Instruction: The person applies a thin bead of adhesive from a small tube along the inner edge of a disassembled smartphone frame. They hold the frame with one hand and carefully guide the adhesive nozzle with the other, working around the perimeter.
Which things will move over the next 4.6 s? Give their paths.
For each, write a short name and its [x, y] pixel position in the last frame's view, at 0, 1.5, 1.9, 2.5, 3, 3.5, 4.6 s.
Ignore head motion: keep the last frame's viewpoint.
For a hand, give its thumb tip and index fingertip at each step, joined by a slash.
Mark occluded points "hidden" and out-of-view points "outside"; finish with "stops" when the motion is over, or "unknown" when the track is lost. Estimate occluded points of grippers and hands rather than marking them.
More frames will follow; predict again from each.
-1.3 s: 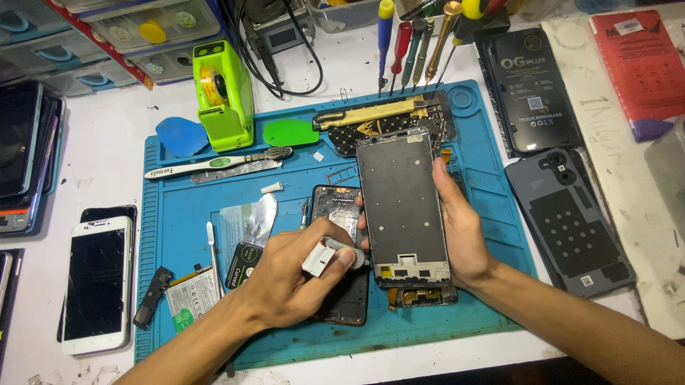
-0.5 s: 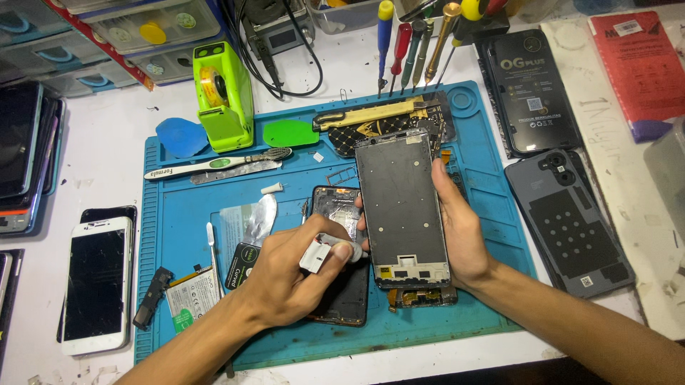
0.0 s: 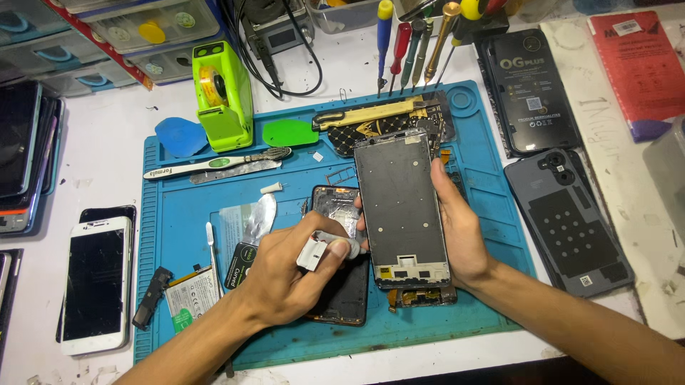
black smartphone frame: [401, 211] [400, 211] [400, 212] [399, 213] [404, 210] [401, 176] [408, 168]
white adhesive tube: [326, 249] [320, 239] [320, 238] [313, 229] [294, 224] [320, 252] [325, 239]
left hand: [341, 251]/[340, 253] [334, 241]/[335, 237] [335, 239]/[336, 233] [325, 230]/[327, 225] [307, 221]/[311, 219] [339, 250]/[342, 249] [342, 241]/[340, 240]
right hand: [434, 166]/[361, 191] [435, 167]/[359, 193] [434, 167]/[360, 193] [432, 168]/[360, 191] [431, 170]/[370, 179] [415, 185]/[403, 157] [422, 179]/[407, 149]

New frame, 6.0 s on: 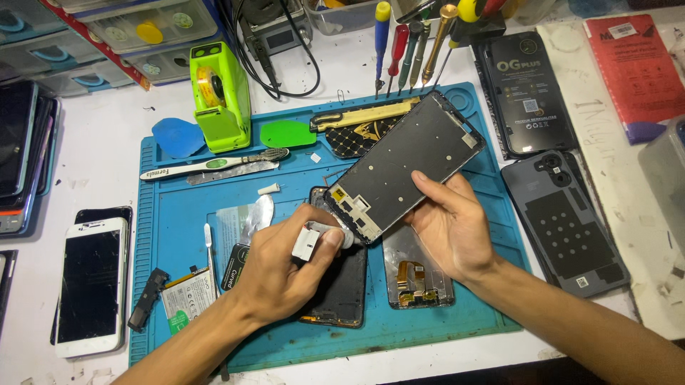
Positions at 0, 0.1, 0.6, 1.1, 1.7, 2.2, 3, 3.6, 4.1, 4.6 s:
white adhesive tube: [322, 240] [319, 237] [319, 237] [317, 235] [312, 230] [318, 236] [313, 230] [307, 224] stops
left hand: [339, 241]/[336, 240] [335, 238]/[332, 238] [336, 239]/[333, 236] [333, 235]/[331, 233] [327, 230]/[325, 230] [332, 235]/[331, 235] [327, 229]/[324, 229] [315, 218]/[322, 223] stops

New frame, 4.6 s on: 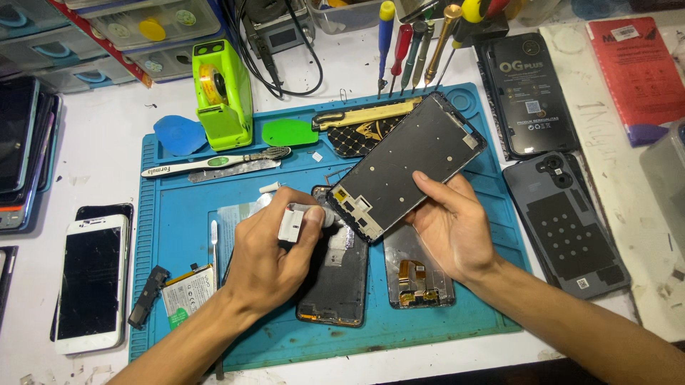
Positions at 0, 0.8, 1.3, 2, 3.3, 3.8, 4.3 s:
white adhesive tube: [306, 221] [301, 218] [297, 214] [300, 216] [288, 208] stops
left hand: [316, 216]/[322, 217] [308, 211]/[315, 215] [306, 208]/[313, 212] [308, 211]/[315, 215] [292, 201]/[301, 209] stops

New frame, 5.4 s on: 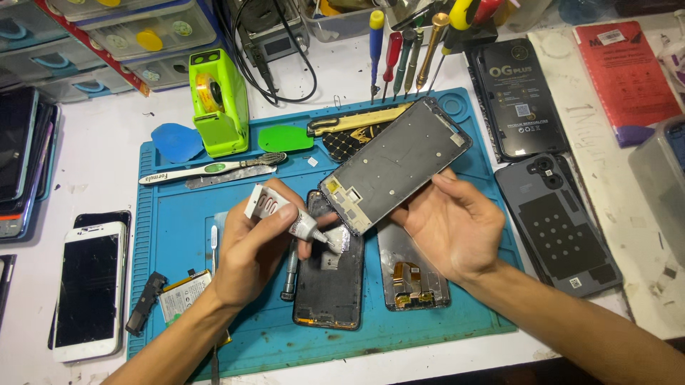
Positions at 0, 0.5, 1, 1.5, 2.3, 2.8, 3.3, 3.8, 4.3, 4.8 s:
black smartphone frame: [396, 167] [378, 161] [354, 181] [371, 205] [380, 192] stops
white adhesive tube: [285, 216] [264, 200] [234, 184] [243, 189] [245, 190] [255, 188] stops
left hand: [295, 213]/[312, 225] [271, 197]/[289, 206] [241, 179]/[246, 186] [250, 188]/[256, 192] [255, 184]/[260, 191] [265, 181]/[270, 186] [273, 186]/[278, 189] [274, 185]/[277, 190] [274, 186]/[278, 191] [269, 183]/[274, 189]
right hand: [439, 186]/[415, 145] [441, 175]/[398, 140] [446, 159]/[374, 156] [444, 157]/[386, 194] [465, 157]/[352, 171] [468, 158]/[356, 167] [467, 160]/[356, 168] stops

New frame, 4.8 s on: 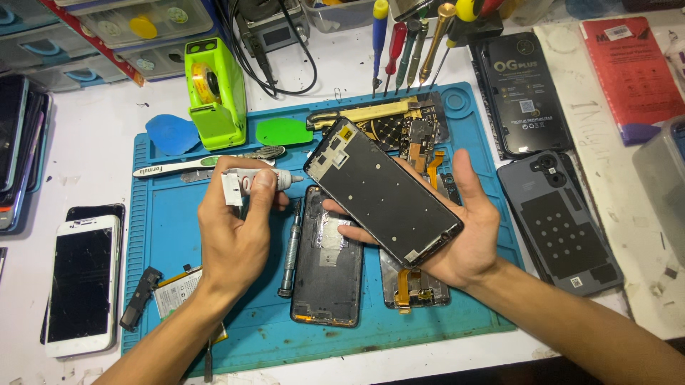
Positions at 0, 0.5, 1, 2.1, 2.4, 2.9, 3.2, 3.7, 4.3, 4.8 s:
white adhesive tube: [256, 183] [258, 185] [255, 184] [254, 183] [255, 183] [261, 189] [267, 193] [269, 194] [270, 196] [272, 199]
left hand: [266, 177]/[272, 184] [270, 179]/[276, 185] [266, 176]/[272, 184] [265, 177]/[270, 184] [265, 178]/[271, 184] [273, 184]/[277, 188] [279, 187]/[283, 192] [281, 190]/[286, 194] stops

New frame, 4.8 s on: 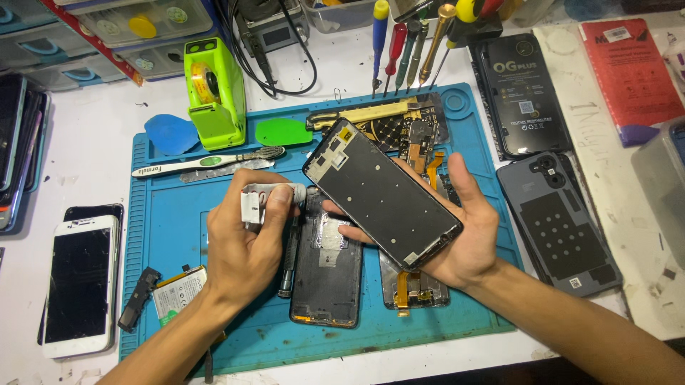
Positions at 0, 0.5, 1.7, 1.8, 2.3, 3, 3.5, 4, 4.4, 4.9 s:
white adhesive tube: [272, 199] [274, 199] [286, 212] [284, 211] [284, 211] [290, 220] [296, 224] [294, 215] [304, 221] [305, 222]
left hand: [283, 194]/[287, 196] [284, 195]/[289, 197] [299, 210]/[300, 209] [297, 208]/[299, 205] [297, 208]/[296, 204] [304, 216]/[304, 213] [309, 222]/[310, 217] [309, 213]/[310, 215] [320, 222]/[322, 221] [321, 224]/[323, 222]
right hand: [459, 156]/[356, 159] [457, 156]/[356, 161] [450, 161]/[363, 160] [450, 161]/[363, 160] [450, 161]/[364, 160] [449, 163]/[365, 163] [449, 163]/[364, 159] [440, 163]/[367, 152] [442, 166]/[380, 152] [442, 166]/[379, 154]

